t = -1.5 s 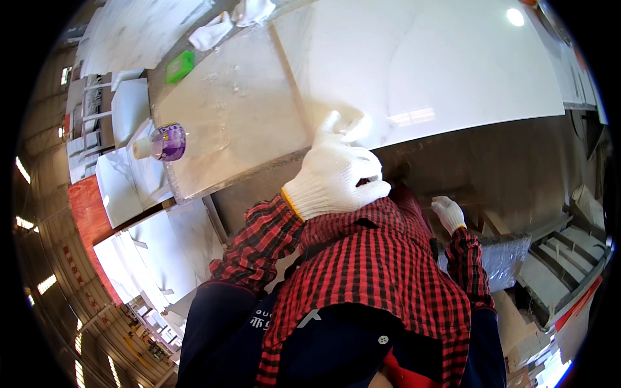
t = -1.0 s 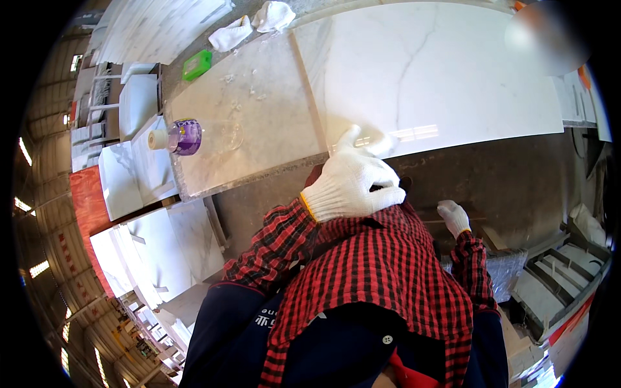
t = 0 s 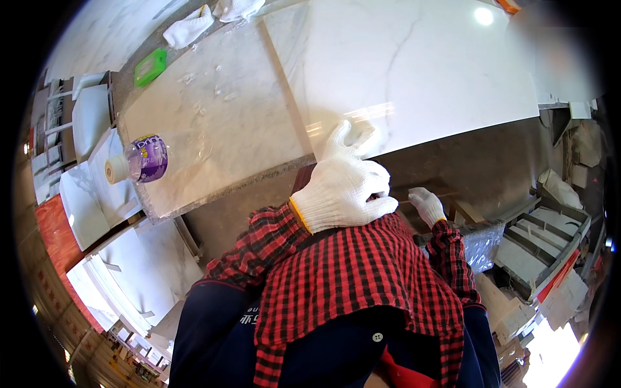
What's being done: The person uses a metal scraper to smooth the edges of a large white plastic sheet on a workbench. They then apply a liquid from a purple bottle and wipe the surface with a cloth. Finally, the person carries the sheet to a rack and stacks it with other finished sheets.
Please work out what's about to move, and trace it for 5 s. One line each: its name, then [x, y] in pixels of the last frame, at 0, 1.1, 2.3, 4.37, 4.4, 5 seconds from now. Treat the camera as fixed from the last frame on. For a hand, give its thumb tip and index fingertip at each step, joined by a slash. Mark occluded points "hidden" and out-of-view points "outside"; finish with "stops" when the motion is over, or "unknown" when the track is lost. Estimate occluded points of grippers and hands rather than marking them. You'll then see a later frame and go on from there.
flat metal scraper blade: hidden [550, 43] [533, 32] [387, 174] [385, 176] [393, 190]
left hand: [385, 203]/[375, 195] [278, 134]/[263, 122] [271, 138]/[257, 131] [342, 152]/[311, 127] [343, 152]/[311, 127] [345, 163]/[328, 144]
right hand: [411, 195]/[412, 192] [559, 90]/[554, 84] [541, 41]/[536, 35] [413, 183]/[404, 173] [410, 186]/[401, 176] [420, 198]/[411, 187]

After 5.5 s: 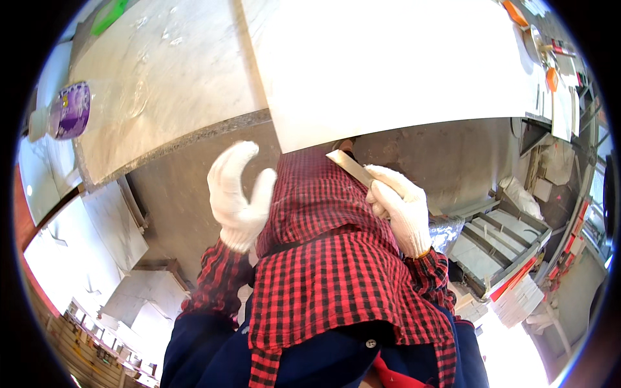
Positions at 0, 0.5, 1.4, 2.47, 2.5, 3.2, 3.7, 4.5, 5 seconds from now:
large white marble-patterned sheet: [398, 58] [390, 62] [381, 70] [410, 54] [415, 50] [404, 49] [394, 50] [408, 76] [399, 79]
flat metal scraper blade: [352, 169] [368, 184] [378, 180] [513, 102] [517, 98] [540, 54] [542, 56] [542, 56] hidden
left hand: [268, 173]/[251, 148] [302, 134]/[310, 124] [323, 159]/[330, 153] [334, 152]/[277, 128] [335, 152]/[273, 127] [274, 121]/[242, 134] [246, 120]/[238, 130] [261, 169]/[252, 162] [269, 166]/[275, 167]
right hand: [377, 185]/[368, 170] [390, 202]/[382, 187] [397, 200]/[389, 185] [517, 119]/[509, 108] [521, 116]/[513, 105] [544, 58]/[543, 55] [524, 91]/[525, 81] [508, 112]/[517, 105] [510, 118]/[518, 115]

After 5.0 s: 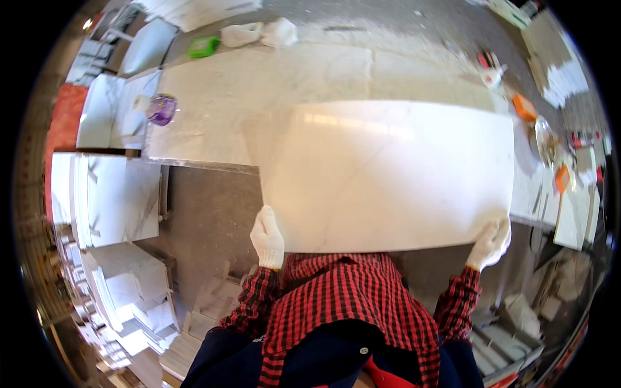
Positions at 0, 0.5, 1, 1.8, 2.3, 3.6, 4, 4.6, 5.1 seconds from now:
large white marble-patterned sheet: [388, 175] [381, 145] [390, 143] stops
clear bottle with purple label: [162, 110] [162, 110] [162, 110] [168, 99] [254, 223] [274, 207] [209, 171] [202, 179] [315, 177]
white wiping cloth: [279, 34] [279, 34] [279, 34] [373, 202] [331, 202] [342, 205] [339, 181] [324, 156] [428, 180]
left hand: [265, 209]/[272, 213] [246, 173]/[251, 179] [193, 164]/[171, 157] [200, 118]/[185, 109] [245, 234]/[248, 196] [247, 200]/[256, 175] [206, 190]/[189, 155] [207, 202]/[187, 171] [291, 203]/[293, 155]
right hand: [496, 222]/[507, 219] [494, 194]/[504, 191] [305, 27]/[321, 21] [386, 214]/[397, 192] [334, 220]/[338, 187] [341, 235]/[354, 190] [332, 197]/[336, 173] [308, 193]/[306, 182] [439, 190]/[445, 176]

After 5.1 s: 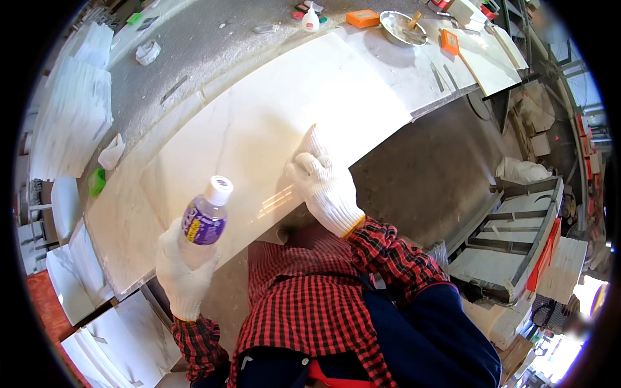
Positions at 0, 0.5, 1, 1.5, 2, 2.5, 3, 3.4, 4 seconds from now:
clear bottle with purple label: [204, 223] [267, 164] [272, 146] [237, 167] [93, 245] stops
white wiping cloth: [309, 148] [368, 123] [398, 100] [338, 38] [218, 174] [328, 63] [158, 197] [177, 77] [183, 82]
left hand: [213, 253]/[182, 220] [269, 206]/[239, 162] [275, 190]/[243, 150] [256, 204]/[207, 180] [119, 230]/[103, 239] [120, 234]/[114, 236] [137, 285]/[133, 282] [195, 265]/[210, 258] [190, 251]/[205, 247]
right hand: [326, 148]/[320, 133] [362, 127]/[362, 113] [390, 103]/[388, 96] [327, 45]/[326, 41] [216, 191]/[218, 187] [302, 65]/[309, 53] [148, 210]/[144, 210] [206, 139]/[208, 110] [364, 115]/[380, 95]

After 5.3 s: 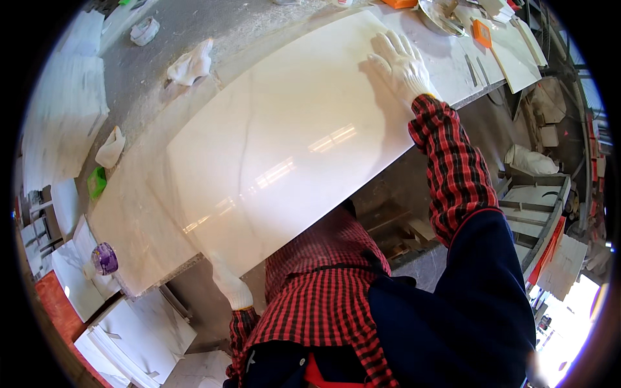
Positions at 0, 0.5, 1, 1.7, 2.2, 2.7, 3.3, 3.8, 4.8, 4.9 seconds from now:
large white marble-patterned sheet: [291, 136] [291, 136] [291, 136] [291, 136] [293, 130] [302, 169] [305, 166] [309, 167] [295, 157] [296, 156]
left hand: [213, 258]/[217, 246] [213, 254]/[224, 242] [213, 254]/[218, 242] [210, 256]/[216, 245] [212, 247]/[217, 240] [225, 280]/[230, 274] [226, 277]/[232, 270] [225, 273]/[235, 263] [224, 271]/[242, 253] [225, 269]/[244, 254]
right hand: [370, 65]/[378, 40] [278, 272]/[259, 242] [400, 148]/[411, 121] [385, 153]/[387, 129] [420, 102]/[436, 91] [387, 156]/[399, 124] [397, 45]/[409, 25] [423, 155]/[445, 137] [280, 263]/[262, 267] [297, 253]/[276, 258]

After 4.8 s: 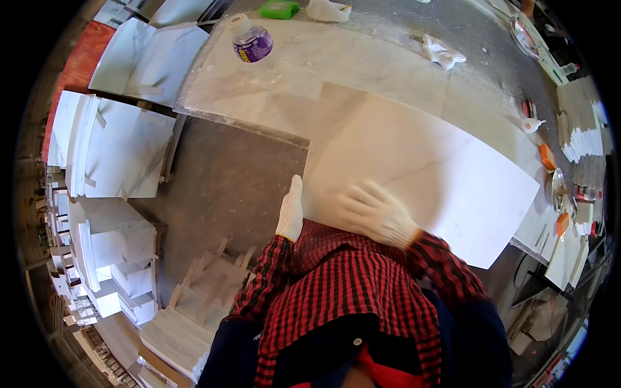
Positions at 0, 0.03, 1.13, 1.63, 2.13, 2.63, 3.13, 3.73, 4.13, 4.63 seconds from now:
large white marble-patterned sheet: [412, 170] [413, 170] [442, 190] [441, 189] [408, 179] [443, 188] [420, 190] [408, 198] [390, 206] [349, 171]
left hand: [291, 176]/[311, 182] [293, 176]/[311, 184] [290, 134]/[299, 147] [285, 133]/[289, 145] [276, 134]/[281, 145] [275, 140]/[274, 142] [301, 147]/[305, 156] [281, 176]/[281, 169] [238, 214]/[261, 198] [193, 166]/[221, 154]
right hand: [357, 219]/[344, 206] [375, 225]/[361, 212] [503, 238]/[487, 242] [490, 246]/[481, 243] [461, 273]/[455, 274] [505, 246]/[487, 238] [514, 249]/[497, 240] [506, 252]/[497, 245] [514, 242]/[504, 231] [490, 211]/[482, 204]

